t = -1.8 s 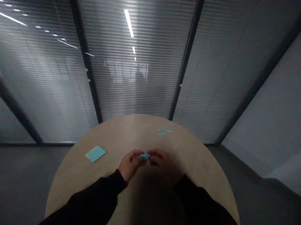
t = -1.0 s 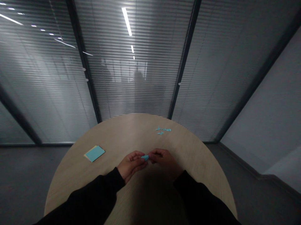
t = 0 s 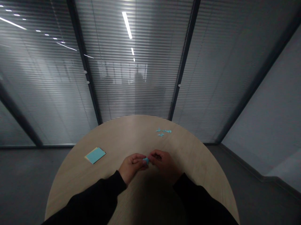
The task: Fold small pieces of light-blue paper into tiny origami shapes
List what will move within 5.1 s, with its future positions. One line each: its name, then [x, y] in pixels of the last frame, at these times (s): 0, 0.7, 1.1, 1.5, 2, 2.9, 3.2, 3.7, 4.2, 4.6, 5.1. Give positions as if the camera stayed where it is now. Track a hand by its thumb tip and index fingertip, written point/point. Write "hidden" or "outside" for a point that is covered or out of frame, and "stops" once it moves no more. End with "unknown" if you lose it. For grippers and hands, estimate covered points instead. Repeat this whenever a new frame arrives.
small folded light-blue paper: [146, 161] [146, 160] [146, 161] [147, 162] [147, 160] [146, 162] [145, 159] [145, 159] [147, 160] [145, 157] [144, 155]
left hand: [146, 160]/[145, 158] [147, 162]/[146, 158] [148, 163]/[146, 159] [148, 163]/[146, 160] [148, 162]/[147, 159] [147, 159]/[145, 161] [148, 161]/[147, 158] [148, 159]/[145, 161] [147, 159]/[144, 162] [141, 153]/[144, 159] [143, 155]/[145, 157]
right hand: [148, 156]/[149, 159] [150, 156]/[150, 160] [149, 158]/[151, 163] [150, 155]/[151, 162] [150, 159]/[152, 164] [148, 160]/[150, 162] [148, 159]/[151, 160] [146, 161]/[148, 164] [144, 161]/[146, 163] [150, 159]/[147, 161] [149, 157]/[145, 156]

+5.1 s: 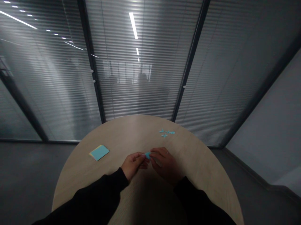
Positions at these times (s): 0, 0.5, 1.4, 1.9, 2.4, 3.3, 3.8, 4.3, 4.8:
right hand: [152, 158]/[149, 157] [152, 159]/[148, 156] [151, 158]/[149, 161] [149, 159]/[150, 160] [149, 159]/[149, 158] [150, 160]/[149, 160] stops

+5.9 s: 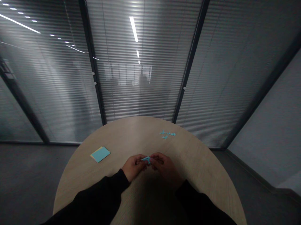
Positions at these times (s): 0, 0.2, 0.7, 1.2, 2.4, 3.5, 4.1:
small folded light-blue paper: [147, 159] [147, 161] [149, 161] [147, 160] [148, 155] [152, 157] [151, 157]

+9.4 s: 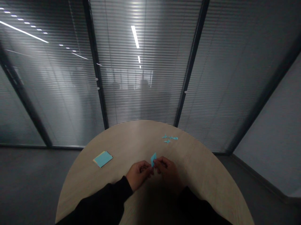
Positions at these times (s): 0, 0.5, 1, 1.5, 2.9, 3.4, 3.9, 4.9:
small folded light-blue paper: [153, 160] [151, 160] [154, 162] [156, 162] [149, 164] [150, 165] [149, 165] [146, 162]
left hand: [154, 167]/[152, 171] [153, 165]/[151, 171] [153, 167]/[152, 173] [151, 166]/[151, 170] [146, 160]/[147, 163] [146, 162]/[148, 163] [147, 163]/[149, 166] [145, 159]/[144, 161]
right hand: [154, 160]/[155, 166] [153, 161]/[154, 167] [152, 164]/[153, 170] [153, 162]/[155, 167] [151, 166]/[152, 166] [152, 168]/[152, 165] [152, 167]/[152, 167] [156, 161]/[155, 163]

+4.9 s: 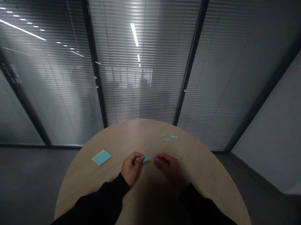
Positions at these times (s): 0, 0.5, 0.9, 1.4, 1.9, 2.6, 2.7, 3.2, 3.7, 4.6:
small folded light-blue paper: [145, 160] [146, 163] [149, 163] [150, 160] [151, 158] [151, 160] [149, 159] [149, 162] [149, 162] [149, 165]
left hand: [144, 157]/[143, 159] [148, 161]/[149, 163] [149, 163]/[148, 165] [147, 159]/[147, 161] [146, 158]/[145, 161] [148, 160]/[147, 163] [149, 161]/[148, 162] [151, 164]/[149, 167] [151, 163]/[150, 164] [149, 163]/[149, 167]
right hand: [155, 159]/[154, 161] [151, 163]/[152, 166] [150, 164]/[152, 164] [156, 159]/[155, 162] [156, 158]/[155, 161] [155, 159]/[154, 164] [155, 159]/[154, 163] [152, 163]/[151, 162] [152, 163]/[152, 165] [151, 165]/[152, 168]

